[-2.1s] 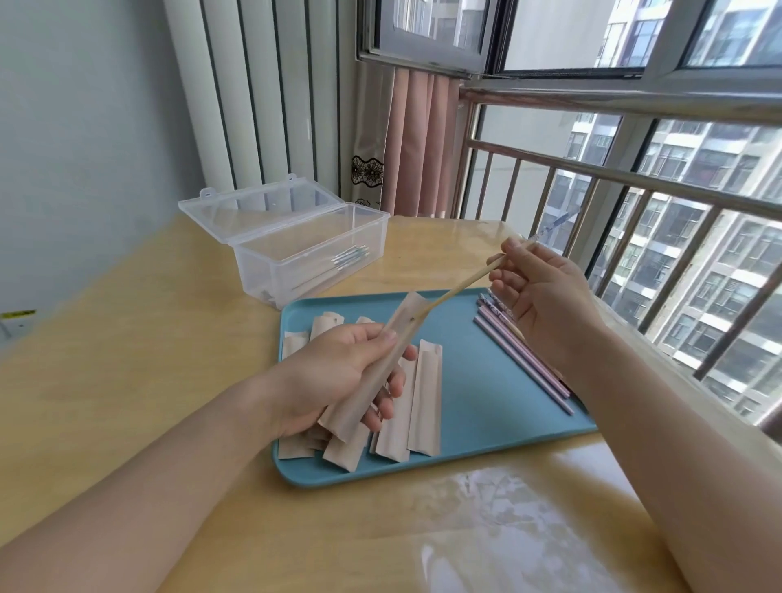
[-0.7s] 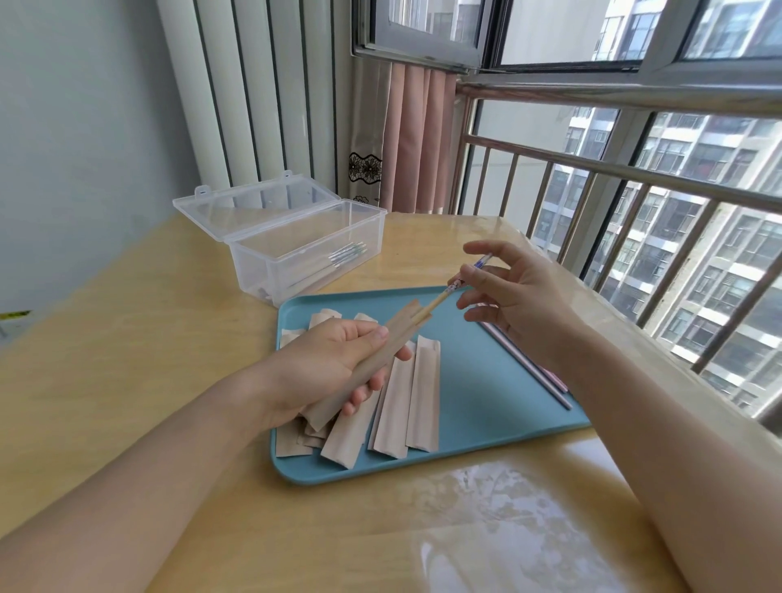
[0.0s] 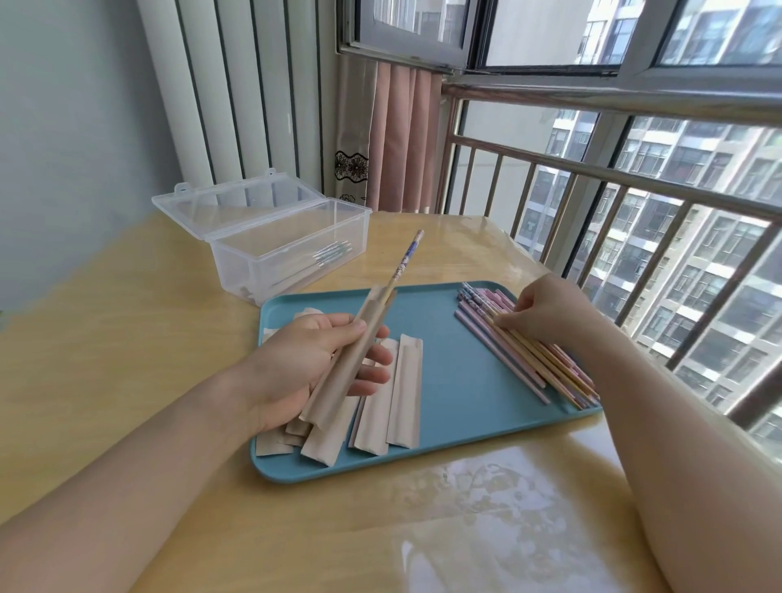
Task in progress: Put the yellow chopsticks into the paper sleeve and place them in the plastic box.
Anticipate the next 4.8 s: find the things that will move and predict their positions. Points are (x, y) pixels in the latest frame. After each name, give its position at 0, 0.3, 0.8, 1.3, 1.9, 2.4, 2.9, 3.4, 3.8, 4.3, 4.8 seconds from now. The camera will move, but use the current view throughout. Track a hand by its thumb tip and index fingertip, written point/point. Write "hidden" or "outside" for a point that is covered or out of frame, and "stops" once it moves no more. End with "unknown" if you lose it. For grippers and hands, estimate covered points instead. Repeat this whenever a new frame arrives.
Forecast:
brown paper sleeve: (347, 357) (346, 362) (351, 368) (353, 374) (350, 373) (343, 371) (346, 367) (326, 393) (341, 374) (339, 373) (337, 350)
yellow chopstick with blue top: (390, 287) (396, 294) (408, 308) (412, 324) (410, 323) (403, 320) (407, 318) (392, 333) (400, 325) (398, 325) (398, 314)
yellow chopstick with blue top: (528, 346) (528, 345) (467, 258) (453, 280) (439, 293) (406, 309) (407, 311) (389, 326) (398, 320) (396, 319) (395, 308)
left hand: (368, 323)/(390, 339) (370, 325)/(389, 342) (372, 335)/(383, 349) (377, 345)/(385, 359) (374, 342)/(384, 359) (369, 338)/(380, 354) (367, 332)/(381, 359) (370, 326)/(383, 355) (362, 333)/(369, 353) (362, 331)/(366, 347) (347, 321)/(353, 338)
right hand: (493, 321)/(521, 329) (496, 321)/(520, 323) (498, 235)/(488, 237) (480, 257)/(471, 254) (480, 255)/(493, 227) (457, 265)/(451, 249) (457, 271)/(451, 254) (434, 278)/(431, 268) (447, 275)/(448, 271) (443, 273)/(442, 275) (443, 277)/(440, 277)

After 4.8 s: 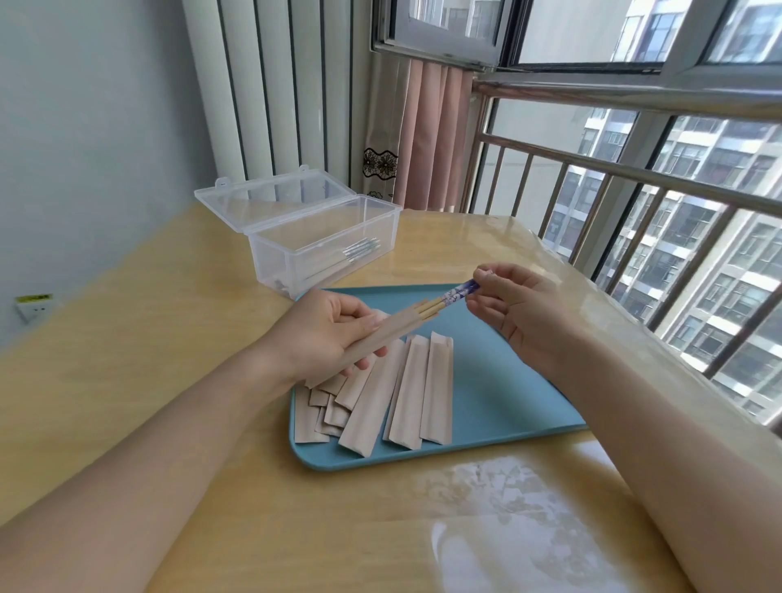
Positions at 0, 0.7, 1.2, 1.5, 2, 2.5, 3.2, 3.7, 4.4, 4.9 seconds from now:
brown paper sleeve: (370, 344) (310, 217) (319, 233) hidden hidden hidden hidden hidden hidden hidden
yellow chopstick with blue top: (431, 311) (344, 189) (346, 212) hidden hidden hidden hidden hidden hidden hidden
yellow chopstick with blue top: (429, 304) (342, 186) (344, 208) hidden hidden hidden hidden hidden hidden hidden
brown paper sleeve: hidden (354, 353) (354, 353) (354, 353) (373, 343) (377, 320) (381, 343) (398, 346) (375, 353) (375, 365)
yellow chopstick with blue top: hidden hidden hidden hidden (558, 366) (545, 352) (464, 323) (457, 319) (503, 261) (510, 258)
left hand: (382, 316)/(387, 332) (296, 275)/(295, 273) (350, 303)/(340, 296) (369, 324)/(345, 286) (397, 346)/(376, 322) (377, 317)/(382, 322) (404, 306)/(430, 301) (427, 327)/(447, 347) (423, 325)/(426, 334) (418, 309)/(448, 329)
right hand: (477, 276)/(474, 276) (360, 166)/(359, 174) (366, 205)/(369, 208) (370, 202)/(378, 195) (520, 338)/(537, 341) (531, 324)/(555, 331) (452, 285)/(432, 277) (445, 286)/(446, 296) (518, 235)/(513, 235) (519, 240)/(512, 242)

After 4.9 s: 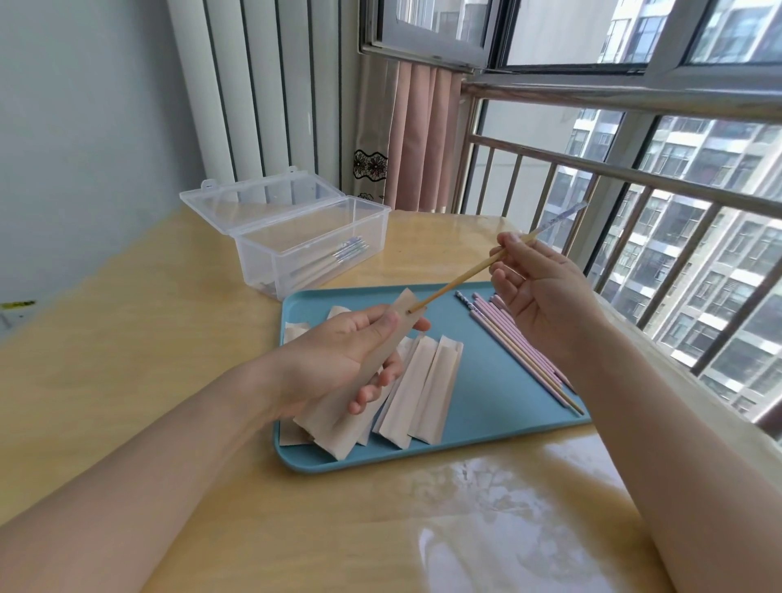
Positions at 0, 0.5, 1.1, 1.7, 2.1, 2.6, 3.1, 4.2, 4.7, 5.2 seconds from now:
brown paper sleeve: (360, 366) (355, 375) (356, 377) (348, 368) (348, 371) (353, 376) (354, 379) (349, 381) (345, 382) (367, 366)
yellow chopstick with blue top: (495, 257) (445, 295) (424, 313) (405, 303) (404, 307) (418, 317) (417, 325) (415, 328) (414, 328) (431, 318)
yellow chopstick with blue top: hidden hidden hidden (527, 359) (518, 354) (494, 255) (481, 269) (426, 306) (417, 314) (430, 311)
left hand: (403, 309)/(433, 329) (407, 327)/(419, 365) (403, 325)/(425, 362) (394, 313)/(415, 340) (394, 314)/(414, 343) (403, 324)/(422, 347) (407, 326)/(426, 346) (395, 327)/(421, 351) (394, 332)/(419, 354) (395, 335)/(414, 376)
right hand: (504, 239)/(497, 241) (468, 262)/(458, 258) (469, 271)/(450, 257) (487, 334)/(513, 338) (492, 338)/(529, 338) (507, 242)/(498, 249) (504, 252)/(496, 253) (489, 257)/(480, 243) (476, 267)/(466, 259) (486, 267)/(484, 259)

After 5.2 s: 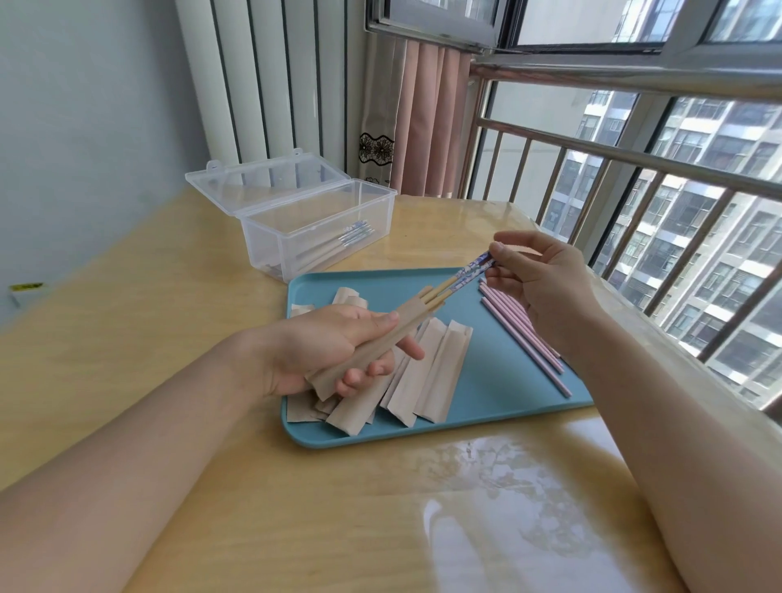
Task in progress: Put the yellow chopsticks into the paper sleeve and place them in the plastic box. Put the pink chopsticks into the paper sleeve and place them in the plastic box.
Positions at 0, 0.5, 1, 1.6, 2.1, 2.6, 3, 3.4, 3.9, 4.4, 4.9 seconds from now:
brown paper sleeve: (373, 346) (371, 348) (376, 286) (308, 211) hidden hidden hidden hidden hidden hidden hidden
yellow chopstick with blue top: (437, 300) (436, 299) (447, 264) (338, 182) hidden hidden hidden hidden hidden hidden hidden
yellow chopstick with blue top: (436, 292) (433, 293) (445, 258) (333, 178) hidden hidden hidden hidden hidden hidden hidden
brown paper sleeve: (445, 372) (445, 372) (445, 372) (445, 372) (445, 372) (439, 334) (406, 278) (399, 303) (413, 312) (407, 313) (398, 305)
pink chopstick: hidden hidden hidden hidden hidden hidden (527, 342) (521, 339) (509, 233) (508, 233) (494, 241)
left hand: (401, 315)/(420, 357) (396, 317)/(422, 355) (342, 239)/(381, 279) (292, 255)/(295, 262) (425, 346)/(393, 323) (415, 310)/(420, 311) (399, 298)/(416, 298) (394, 297)/(415, 296) (404, 302)/(424, 323) (401, 300)/(423, 317) (395, 294)/(411, 318)
right hand: (493, 250)/(491, 242) (485, 250)/(484, 253) (482, 238)/(475, 244) (344, 153)/(352, 163) (448, 320)/(462, 312) (471, 315)/(470, 304) (497, 297)/(526, 305) (503, 320)/(529, 324) (517, 225)/(511, 217) (511, 228)/(506, 225) (500, 240)/(498, 231)

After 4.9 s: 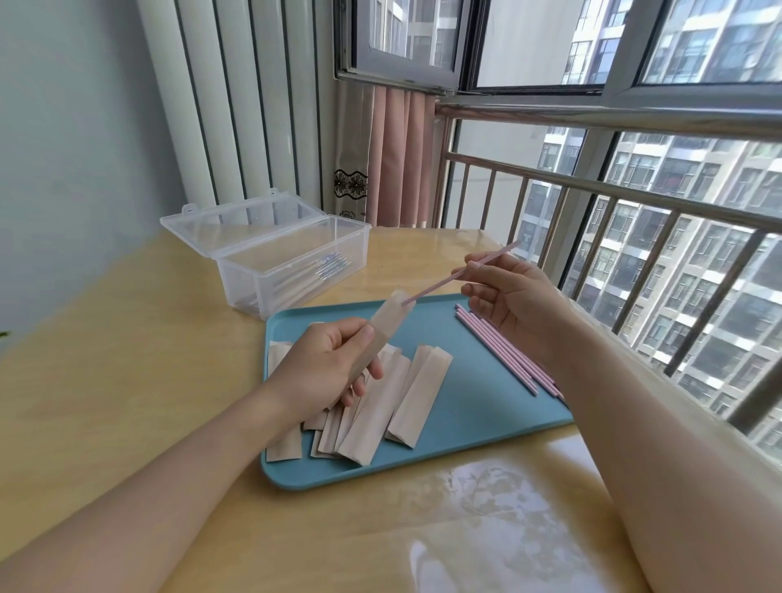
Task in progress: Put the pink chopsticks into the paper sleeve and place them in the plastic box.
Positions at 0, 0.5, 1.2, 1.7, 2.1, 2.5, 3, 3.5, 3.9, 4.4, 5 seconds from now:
brown paper sleeve: (373, 339) (380, 336) (379, 338) (366, 330) (368, 336) (375, 339) (376, 341) (375, 340) (372, 339) (342, 278) hidden
pink chopstick: (462, 271) (440, 289) (422, 305) (410, 289) (413, 294) (420, 307) (416, 315) (414, 315) (409, 310) (403, 271) hidden
pink chopstick: hidden hidden hidden (495, 353) (481, 347) (477, 261) (453, 280) (429, 296) (411, 303) (405, 266) hidden
left hand: (371, 327)/(387, 350) (371, 331)/(388, 349) (369, 333)/(386, 346) (361, 323)/(376, 336) (364, 328)/(376, 342) (366, 332)/(380, 344) (370, 336)/(385, 346) (367, 333)/(382, 342) (363, 332)/(376, 341) (275, 263)/(297, 291) (298, 299)/(295, 308)
right hand: (468, 270)/(465, 261) (445, 288)/(434, 278) (436, 291)/(411, 285) (474, 285)/(494, 307) (480, 341)/(507, 342) (479, 258)/(473, 262) (455, 283)/(451, 279) (458, 267)/(453, 257) (424, 292)/(411, 285) (421, 263)/(412, 263) (337, 207)/(352, 208)

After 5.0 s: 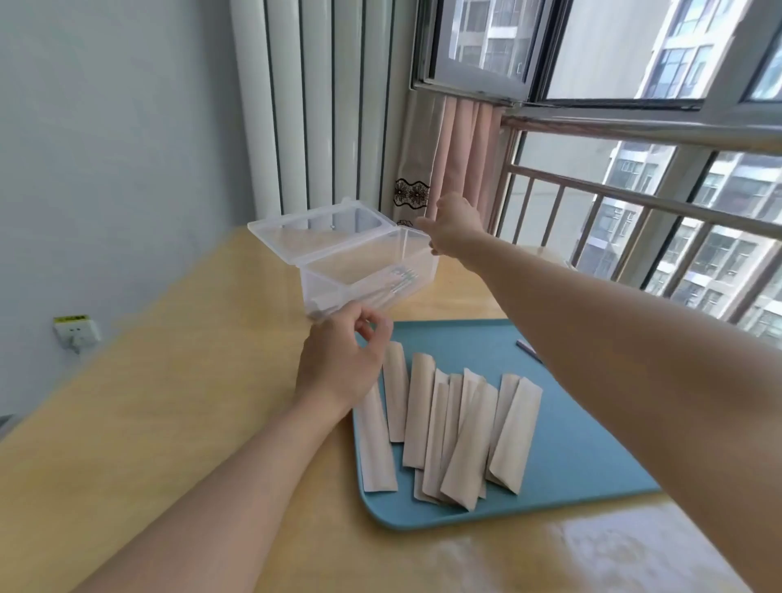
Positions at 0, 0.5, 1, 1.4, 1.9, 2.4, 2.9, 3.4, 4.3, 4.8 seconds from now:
brown paper sleeve: (516, 434) (516, 434) (516, 434) (510, 414) (522, 413) (496, 379) (496, 376) (498, 373) (496, 377) (481, 389)
pink chopstick: hidden (589, 391) (566, 379) (528, 373) (519, 388) (517, 359) (593, 290) (574, 300) (535, 333) (528, 327)
left hand: (387, 316)/(382, 324) (523, 437)/(477, 415) (499, 426)/(489, 417) (515, 426)/(498, 408) (521, 430)/(493, 383) (492, 361)/(493, 377) (478, 351)/(501, 361) (478, 357)/(500, 356) (474, 357)/(496, 379) (474, 360)/(493, 372)
right hand: (420, 220)/(433, 222) (561, 377)/(589, 383) (543, 361)/(542, 374) (508, 357)/(506, 369) (496, 374)/(502, 385) (502, 341)/(500, 348) (584, 283)/(568, 281) (556, 298)/(549, 297) (533, 312)/(509, 312) (560, 375)/(585, 372)

